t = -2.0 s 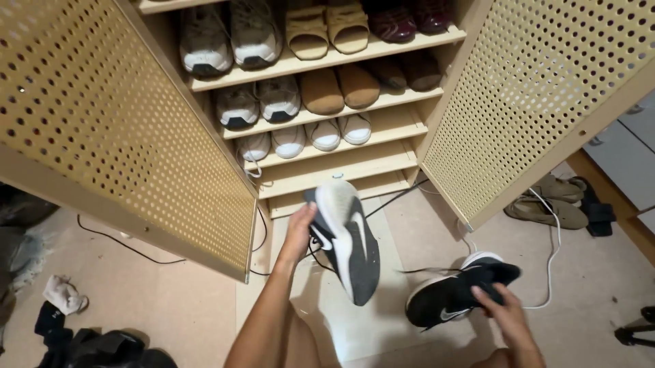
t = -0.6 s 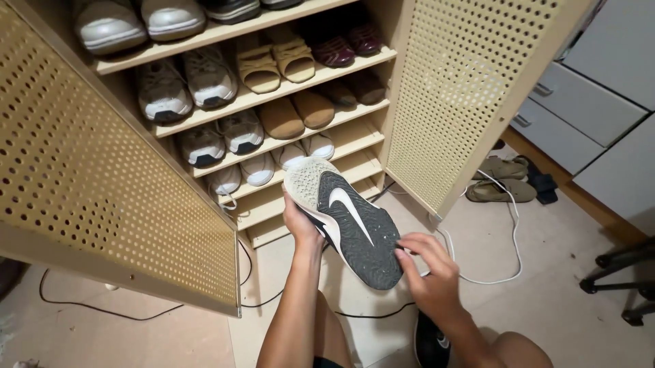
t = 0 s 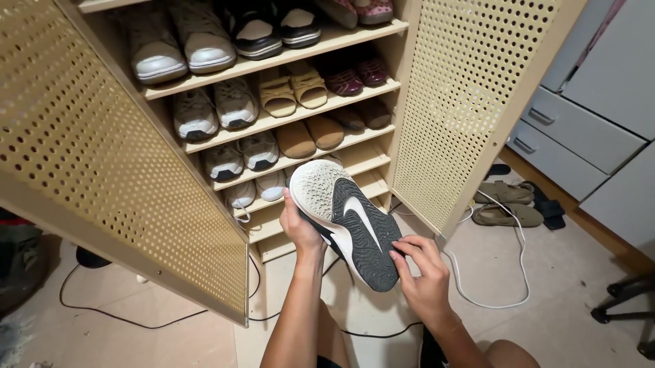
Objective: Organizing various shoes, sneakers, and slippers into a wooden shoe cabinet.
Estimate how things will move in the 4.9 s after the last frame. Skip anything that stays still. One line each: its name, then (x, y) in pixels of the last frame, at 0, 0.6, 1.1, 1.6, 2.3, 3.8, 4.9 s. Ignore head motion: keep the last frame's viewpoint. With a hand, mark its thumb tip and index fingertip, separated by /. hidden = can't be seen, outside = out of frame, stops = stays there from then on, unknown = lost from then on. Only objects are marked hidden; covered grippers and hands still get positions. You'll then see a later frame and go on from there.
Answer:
black Nike sneaker: (345, 223) (332, 227) (310, 214) (307, 212) (304, 204) stops
left hand: (282, 193)/(308, 183) (266, 197)/(293, 186) (242, 185)/(260, 164) (241, 183)/(256, 163) (224, 183)/(245, 157) (215, 188)/(244, 165) (223, 189)/(244, 164)
right hand: (395, 253)/(397, 243) (377, 260)/(382, 248) (388, 254)/(390, 245) (381, 262)/(386, 257) (357, 277)/(363, 260) (361, 267)/(367, 251) (357, 274)/(366, 260)

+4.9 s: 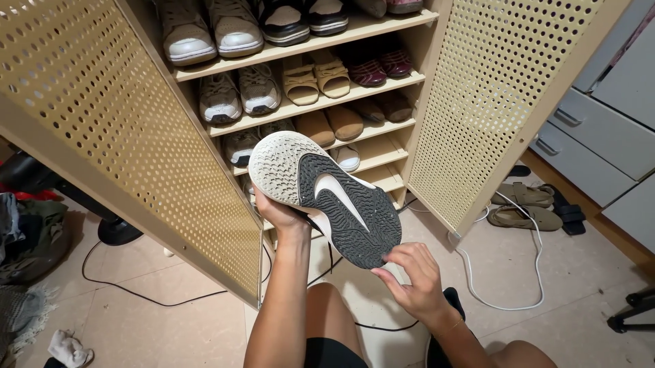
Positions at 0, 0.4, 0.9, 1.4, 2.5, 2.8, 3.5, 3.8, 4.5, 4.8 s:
black Nike sneaker: (325, 198) (326, 198) (330, 196) (330, 193) (324, 211) (324, 214) (324, 215) (329, 218) (334, 222) (338, 224)
left hand: (253, 175)/(274, 153) (257, 175)/(272, 151) (255, 171)/(276, 148) (254, 172)/(289, 160) (262, 176)/(277, 156) (264, 178)/(281, 159) (263, 176)/(283, 156) (267, 170)/(296, 153) (274, 172)/(303, 155) (276, 173)/(306, 158)
right hand: (376, 270)/(387, 256) (376, 273)/(393, 260) (368, 270)/(365, 256) (362, 264)/(368, 255) (405, 248)/(405, 240) (395, 240)/(397, 232) (389, 252)/(389, 243) (387, 259)/(391, 254) (392, 264)/(392, 258) (395, 267)/(396, 259)

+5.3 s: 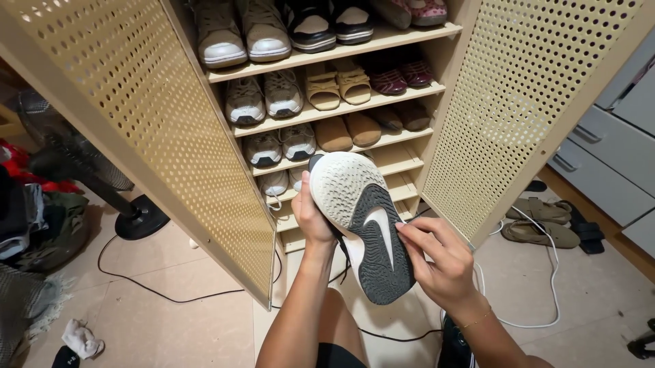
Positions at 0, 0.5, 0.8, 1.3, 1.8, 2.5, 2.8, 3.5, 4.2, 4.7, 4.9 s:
black Nike sneaker: (362, 225) (364, 225) (366, 231) (370, 238) (374, 239) (382, 245) (389, 253) (395, 259) (393, 260) stops
left hand: (300, 177)/(330, 172) (309, 181)/(338, 181) (310, 184)/(339, 188) (327, 189)/(349, 189) (332, 194)/(354, 197) (341, 199)/(362, 201) (346, 199)/(368, 204) (352, 197)/(373, 205) (355, 198)/(376, 209) (352, 199)/(374, 206) (343, 194)/(368, 194)
right hand: (405, 237)/(402, 224) (404, 235)/(404, 223) (401, 238)/(409, 237) (379, 237)/(376, 228) (388, 238)/(388, 229) (390, 247)/(397, 239) (394, 253)/(399, 243) (392, 265)/(398, 249) (391, 263)/(400, 250) (401, 261)/(416, 254) (437, 244)/(439, 244)

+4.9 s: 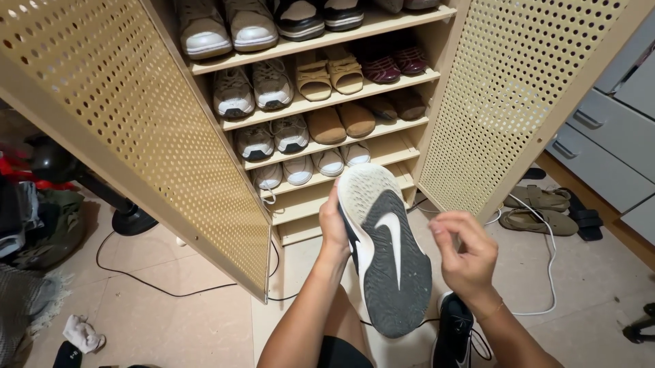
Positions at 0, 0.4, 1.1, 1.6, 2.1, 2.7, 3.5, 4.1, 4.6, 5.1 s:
black Nike sneaker: (384, 248) (378, 245) (378, 240) (378, 240) (378, 242) (379, 244) (396, 286) (385, 254) (373, 248) (366, 274)
black Nike sneaker: (453, 332) (453, 332) (453, 332) (453, 332) (453, 332) (453, 332) (459, 348) (445, 339) (421, 289) (386, 181)
left hand: (335, 182)/(361, 181) (330, 181)/(356, 173) (327, 180)/(352, 181) (330, 181)/(355, 183) (331, 183)/(354, 184) (331, 184)/(354, 185) (407, 293)/(401, 272) (384, 272)/(378, 236) (365, 260)/(357, 231) (353, 247)/(359, 240)
right hand: (430, 229)/(432, 230) (427, 256)/(427, 249) (415, 268)/(419, 250) (418, 270)/(419, 251) (413, 273)/(417, 256) (409, 272)/(417, 257) outside (444, 346)/(457, 326) (438, 301)/(431, 283) (417, 205)/(409, 193)

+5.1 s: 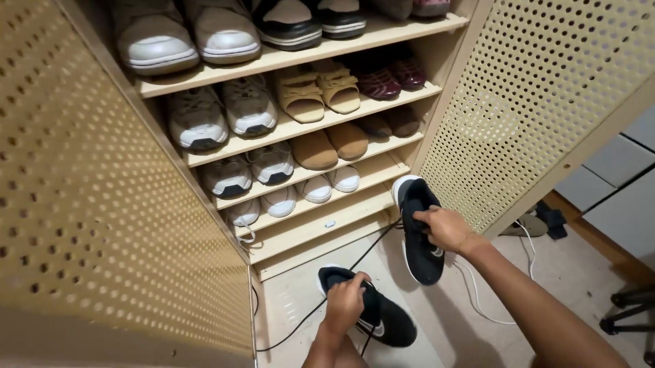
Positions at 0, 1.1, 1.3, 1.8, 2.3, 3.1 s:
black Nike sneaker: (420, 230) (423, 219) (410, 212) (388, 192) (391, 178) (386, 162)
left hand: (361, 287)/(366, 278) (419, 237)/(397, 225) (421, 239)/(396, 213) (400, 205)/(378, 192) (391, 171)/(371, 171) (399, 181)/(371, 165)
right hand: (427, 232)/(415, 218) (425, 204)/(415, 190) (407, 197)/(400, 179) (411, 211)/(417, 181) (431, 284)/(428, 273) (428, 298)/(426, 284)

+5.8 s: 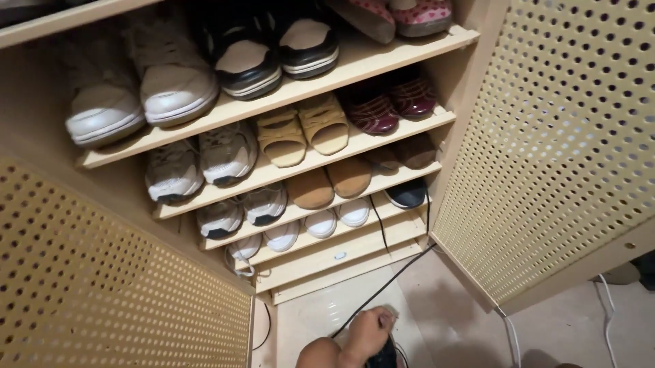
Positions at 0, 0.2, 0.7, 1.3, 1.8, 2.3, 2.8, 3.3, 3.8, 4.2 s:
black Nike sneaker: (384, 354) (387, 331) (394, 299) (400, 259) (392, 234) (390, 225) (391, 222) (380, 219) (375, 220) (376, 222)
left hand: (392, 318)/(391, 317) (369, 292)/(368, 291) (368, 276)/(402, 280) (373, 259)/(359, 238) (350, 228)/(335, 216) (344, 253)/(357, 251) (352, 295)/(365, 292) (348, 307)/(358, 303) (357, 318)/(364, 316) (359, 345)/(363, 327)

